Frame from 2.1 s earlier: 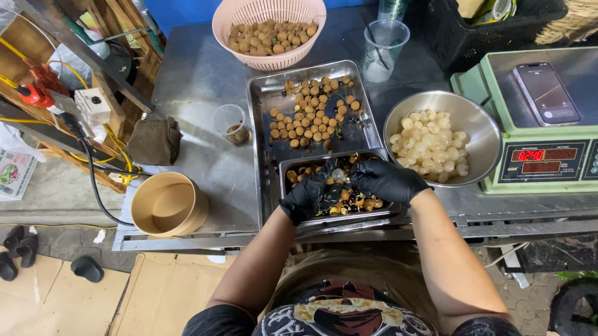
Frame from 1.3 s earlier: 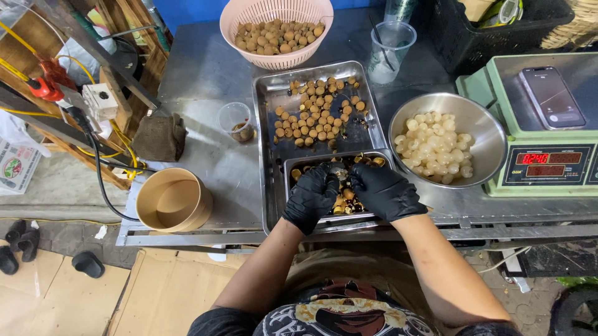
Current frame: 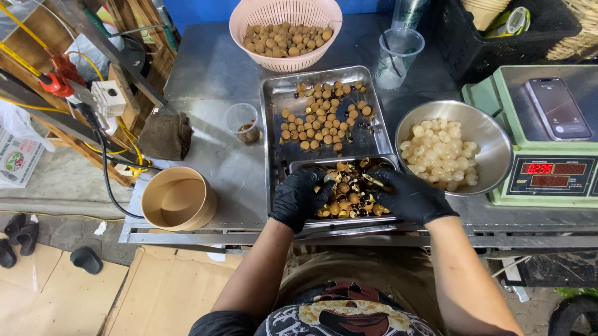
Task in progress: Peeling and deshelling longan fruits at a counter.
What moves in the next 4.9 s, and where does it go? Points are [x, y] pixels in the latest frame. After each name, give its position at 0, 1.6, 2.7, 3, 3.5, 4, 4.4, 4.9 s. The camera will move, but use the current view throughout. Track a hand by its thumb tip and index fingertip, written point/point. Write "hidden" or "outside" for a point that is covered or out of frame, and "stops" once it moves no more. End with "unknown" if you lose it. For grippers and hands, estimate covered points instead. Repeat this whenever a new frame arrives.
wooden-handled metal pitting tool: [375, 181] hidden hidden outside outside outside outside [568, 80]
left hand: [333, 184]/[327, 179] [332, 186]/[319, 176] [172, 89]/[237, 48] [178, 103]/[237, 54] [182, 111]/[240, 63] [184, 110]/[245, 64] [185, 110]/[248, 68] [194, 114]/[250, 75]
right hand: [376, 201]/[370, 175] [448, 181]/[432, 171] outside outside outside [589, 102]/outside outside [525, 106]/[592, 77]

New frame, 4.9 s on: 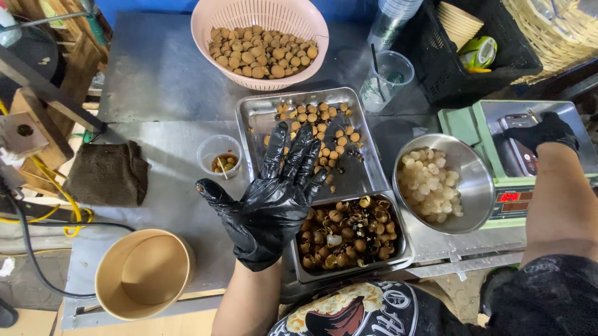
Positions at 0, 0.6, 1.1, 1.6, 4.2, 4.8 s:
wooden-handled metal pitting tool: [534, 117] [522, 112] [519, 110] [544, 141] hidden [372, 237]
left hand: [194, 183]/[277, 127] [210, 179]/[292, 127] [213, 179]/[296, 128] [211, 183]/[297, 134] [270, 114]/[268, 110] [318, 155]/[311, 126]
right hand: [499, 136]/[548, 115] [495, 134]/[543, 107] [494, 130]/[538, 111] [511, 158]/[564, 140] unknown

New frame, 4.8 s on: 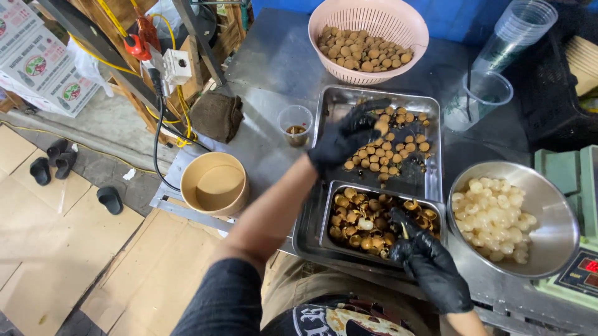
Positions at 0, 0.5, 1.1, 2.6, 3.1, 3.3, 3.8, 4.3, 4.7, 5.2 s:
wooden-handled metal pitting tool: [405, 231] [373, 231] [370, 234] [377, 226] [368, 221] [365, 220] [402, 209] [406, 236] [507, 229] [370, 233]
peeled white longan: [365, 224] [365, 224] [365, 224] [365, 224] [365, 224] [365, 227] [382, 218] [391, 212] hidden hidden
longan fruit: [381, 126] [347, 200] [352, 214] [354, 214] [339, 200] [338, 202] [358, 218] [364, 226] [354, 216] [358, 222]
left hand: [375, 133]/[377, 109] [342, 199]/[355, 189] [347, 217]/[351, 200] [346, 223]/[354, 203] [335, 211]/[336, 192] [334, 212]/[336, 193] [353, 226]/[356, 210] [361, 237]/[367, 223] [343, 220]/[352, 206] [348, 226]/[360, 208]
right hand: [400, 252]/[399, 222] [376, 244]/[372, 223] [373, 242]/[359, 215] [375, 243]/[381, 216] [369, 237]/[372, 211] [369, 234]/[365, 213] [386, 216]/[385, 200] [403, 216]/[394, 207] [491, 222]/[506, 209] [374, 253]/[373, 233]

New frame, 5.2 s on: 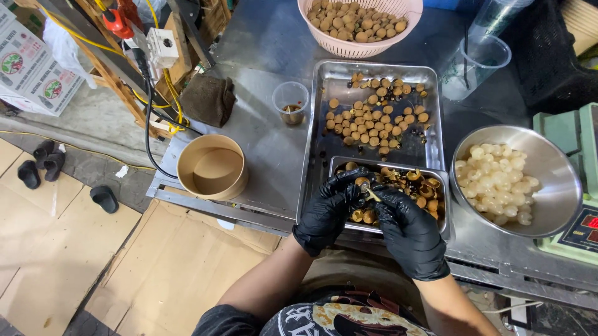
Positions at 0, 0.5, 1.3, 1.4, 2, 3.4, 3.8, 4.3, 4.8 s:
longan fruit: [363, 185] [368, 182] [361, 193] [359, 195] [368, 195] [371, 200] [371, 195] [371, 191] [364, 194]
left hand: [354, 189]/[364, 172] [360, 192]/[363, 175] [355, 186]/[363, 186] [357, 184]/[361, 188] [365, 190]/[369, 188] [365, 203]/[368, 192] [362, 201]/[367, 186] [362, 193]/[367, 181] [361, 189]/[365, 185]
right hand: [380, 214]/[378, 194] [378, 202]/[376, 187] [376, 217]/[373, 203] [375, 218]/[373, 205] [381, 213]/[379, 198] [385, 212]/[381, 204] [384, 203]/[379, 203] [389, 202]/[385, 195] [385, 208]/[384, 196]

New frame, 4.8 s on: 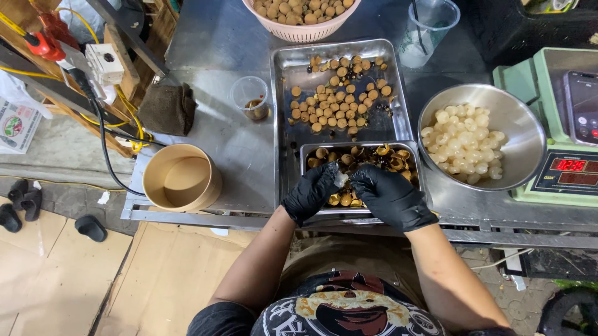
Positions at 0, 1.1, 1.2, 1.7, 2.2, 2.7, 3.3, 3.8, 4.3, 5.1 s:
wooden-handled metal pitting tool: hidden hidden hidden hidden [356, 180] [364, 173] [369, 164] [494, 138] [382, 174] [359, 188]
longan fruit: [340, 178] [352, 172] [349, 172] [343, 171] [333, 174] [327, 172] [350, 179] hidden hidden hidden
left hand: [335, 173]/[340, 169] [347, 181]/[353, 165] [343, 180]/[349, 169] [343, 180]/[346, 170] [338, 181]/[334, 169] [336, 176]/[329, 168] [352, 191]/[349, 171] [318, 110]/[320, 106] [331, 103]/[330, 92] [332, 179]/[340, 167]
right hand: [358, 188]/[355, 177] [365, 182]/[361, 172] [364, 182]/[360, 172] [357, 179]/[354, 174] [356, 191]/[357, 179] [356, 184]/[358, 167] [357, 180]/[355, 163] [467, 142]/[481, 126] [388, 185]/[382, 168] [363, 197]/[345, 167]

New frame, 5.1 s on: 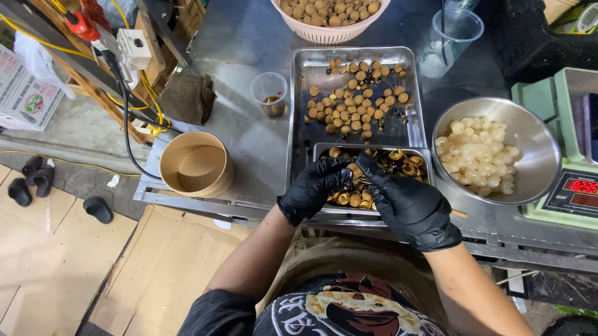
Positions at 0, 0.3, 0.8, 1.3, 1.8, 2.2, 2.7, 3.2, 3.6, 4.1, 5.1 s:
wooden-handled metal pitting tool: [372, 183] [370, 180] [378, 175] [364, 175] [373, 172] [361, 171] [359, 167] [358, 168] [359, 172] [355, 177] [361, 178]
right hand: [375, 193]/[360, 161] [374, 186]/[357, 161] [383, 179]/[369, 153] [362, 184]/[357, 167] [376, 185]/[370, 157] [365, 185]/[362, 163] [361, 180]/[361, 171] [360, 180]/[360, 170] [366, 184]/[365, 170] [363, 191]/[361, 176] [364, 189]/[364, 177]

